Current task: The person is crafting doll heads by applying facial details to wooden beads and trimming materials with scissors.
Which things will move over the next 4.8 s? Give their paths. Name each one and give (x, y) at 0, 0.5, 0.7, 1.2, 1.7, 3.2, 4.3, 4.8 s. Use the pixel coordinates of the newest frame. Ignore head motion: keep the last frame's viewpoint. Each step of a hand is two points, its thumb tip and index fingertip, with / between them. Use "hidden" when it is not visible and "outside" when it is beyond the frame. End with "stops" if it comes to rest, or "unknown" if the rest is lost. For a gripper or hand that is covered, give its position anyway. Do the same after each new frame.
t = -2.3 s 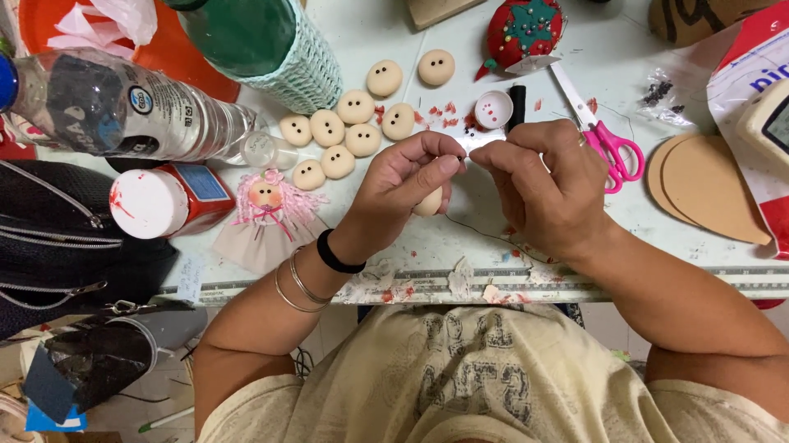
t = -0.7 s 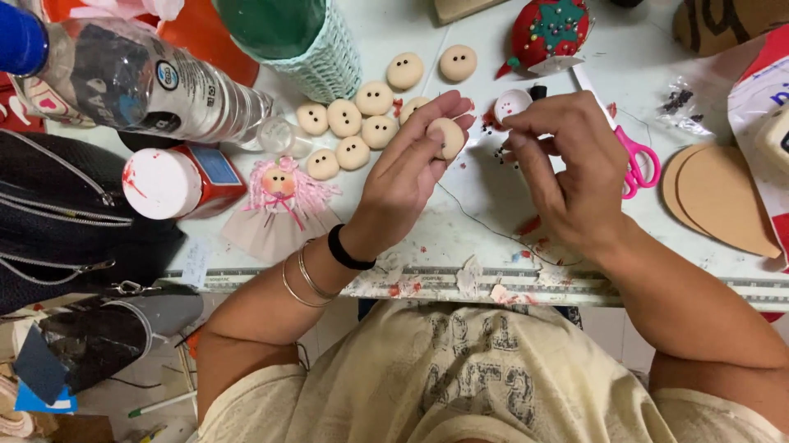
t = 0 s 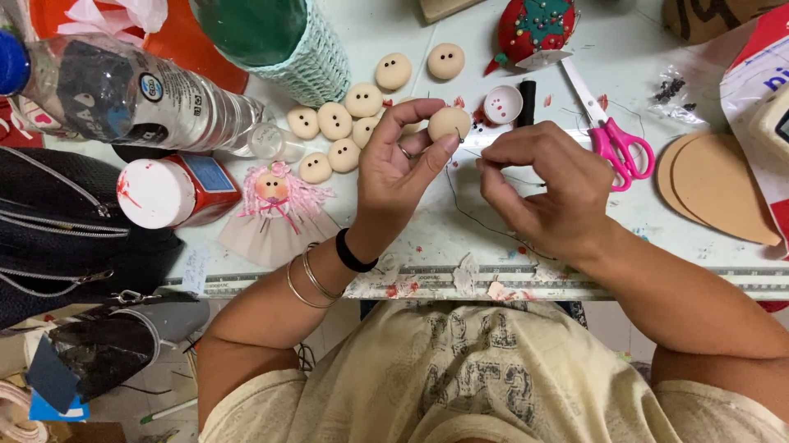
beige doll head: (449, 126) (454, 130) (455, 131) (461, 137) (450, 129) (471, 156) (475, 167) (480, 164)
sewing needle with black thread: (472, 153) (478, 149) (478, 147) (483, 149) (467, 155) (481, 172) (545, 71) hidden
left hand: (452, 144)/(441, 109) (459, 151)/(445, 123) (461, 153)/(445, 124) (469, 157)/(454, 136) (454, 147)/(443, 126) (469, 168)/(461, 146) (464, 174)/(475, 153) (465, 169)/(475, 151)
right hand: (486, 155)/(491, 156) (489, 156)/(498, 163) (493, 155)/(500, 162) (495, 154)/(502, 170) (483, 179)/(477, 173) (484, 175)/(491, 181) (566, 75)/(574, 82) outside

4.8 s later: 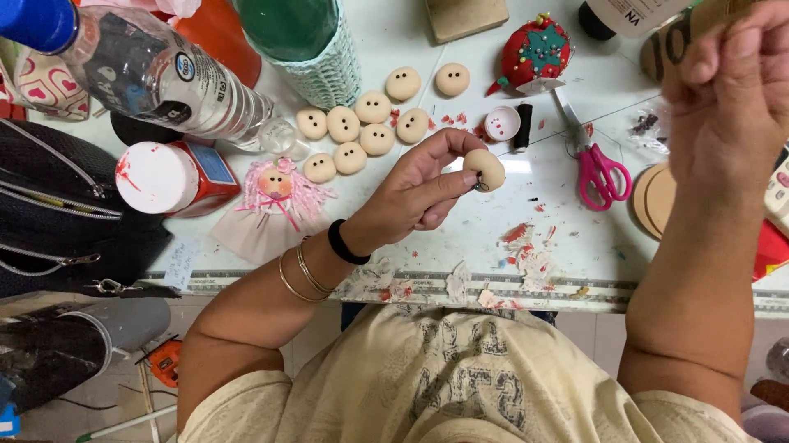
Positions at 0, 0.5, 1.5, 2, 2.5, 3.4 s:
beige doll head: (485, 170) (478, 168) (473, 150) (471, 149) (470, 147) (490, 173)
left hand: (471, 173)/(480, 158) (461, 174)/(477, 150) (468, 167)/(464, 142) (467, 165)/(458, 147) (467, 164)/(454, 149) (473, 186)/(496, 154)
right hand: (742, 29)/(739, 33) outside/(784, 55) (488, 165)/(484, 161) (491, 162)/(487, 152) (499, 169)/(499, 165) (506, 179)/(478, 154)

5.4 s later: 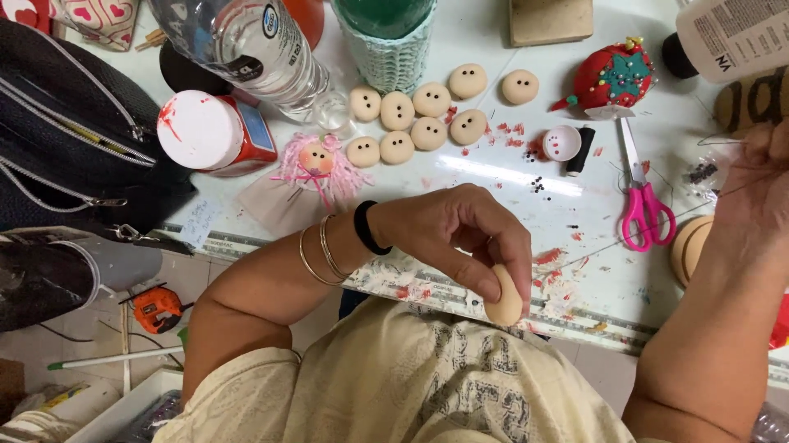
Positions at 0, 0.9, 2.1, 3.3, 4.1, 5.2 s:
beige doll head: (503, 297) (538, 230) (537, 207) (541, 228) (549, 224) (545, 209)
sewing needle with black thread: (722, 141) hidden hidden (559, 206) (574, 192) (559, 198)
left hand: (491, 292)/(524, 289) (540, 228)/(553, 200) (539, 202)/(552, 179) (532, 231)/(549, 216) (543, 227)/(560, 209) (536, 205)/(527, 197)
right hand: outside (561, 236)/(542, 203) (552, 216)/(536, 208) (565, 234)/(564, 204) (586, 188)/(586, 188) (574, 207)/(575, 198)

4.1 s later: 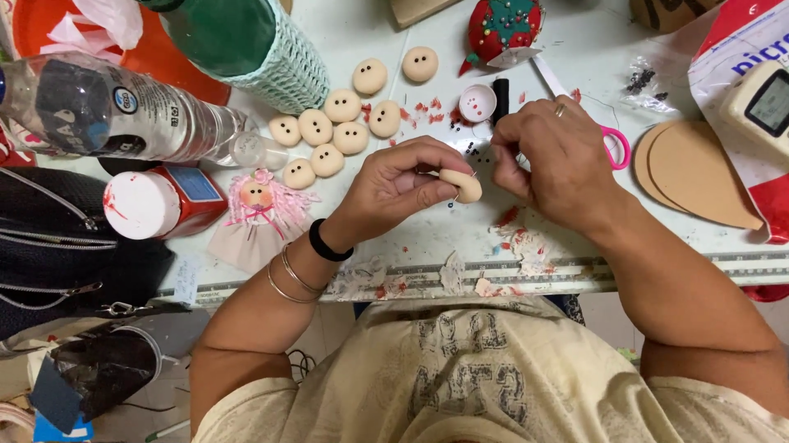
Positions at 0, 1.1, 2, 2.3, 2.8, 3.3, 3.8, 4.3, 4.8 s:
beige doll head: (461, 186) (446, 173) (458, 171) stops
sewing needle with black thread: (486, 145) (462, 157) (465, 147) (463, 145) (462, 146) (460, 147) (463, 149) stops
left hand: (455, 190)/(468, 167) (433, 173)/(428, 167) (444, 173)/(454, 155) (441, 173)/(452, 156) (435, 173)/(443, 166) stops
right hand: (496, 137)/(495, 138) (480, 161)/(475, 153) (473, 146)/(469, 149) (471, 151)/(465, 154) (473, 142)/(465, 149) (473, 149)/(469, 152) (475, 144)/(469, 155) (473, 147)/(466, 155) (482, 136)/(472, 148)

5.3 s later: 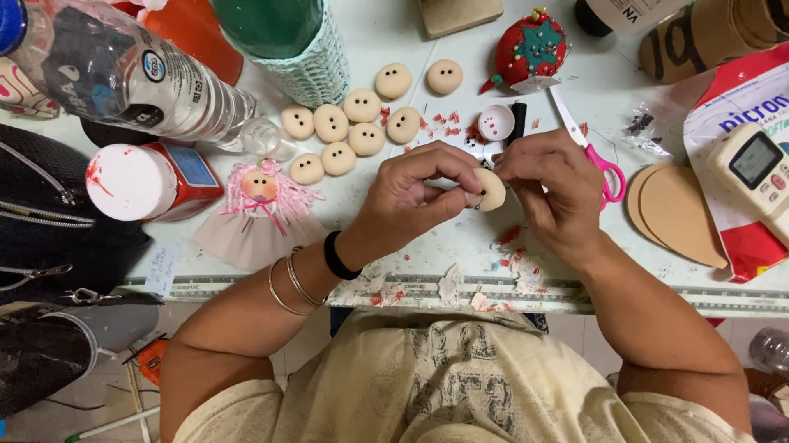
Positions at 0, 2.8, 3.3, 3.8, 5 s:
beige doll head: (487, 190) (347, 119) (330, 100) (446, 145) (464, 173)
left hand: (469, 195)/(478, 189) (345, 123)/(343, 146) (331, 103)/(313, 103) (432, 151)/(438, 139) (466, 188)/(469, 164)

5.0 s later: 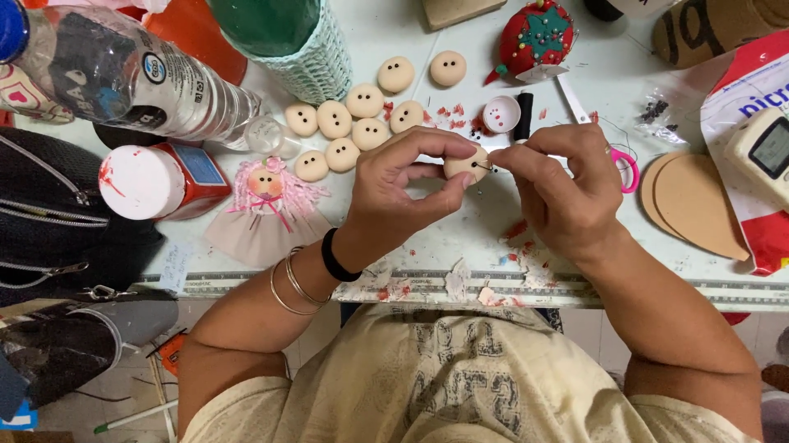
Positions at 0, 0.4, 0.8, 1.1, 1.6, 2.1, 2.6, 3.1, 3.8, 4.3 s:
left hand: (469, 181)/(471, 155) (470, 179)/(472, 156) (465, 173)/(469, 157) (466, 174)/(471, 156) (465, 171)/(473, 148) (470, 173)/(474, 151) (468, 173)/(479, 146) (471, 174)/(480, 146) (471, 170)/(470, 133) (474, 170)/(468, 143)
right hand: (521, 142)/(501, 150) (521, 143)/(499, 151) (516, 147)/(493, 153) (513, 147)/(493, 152) (517, 146)/(494, 152) (531, 146)/(493, 151) (520, 142)/(493, 151) (508, 152)/(495, 153) (510, 146)/(500, 148) (496, 157)/(483, 151)

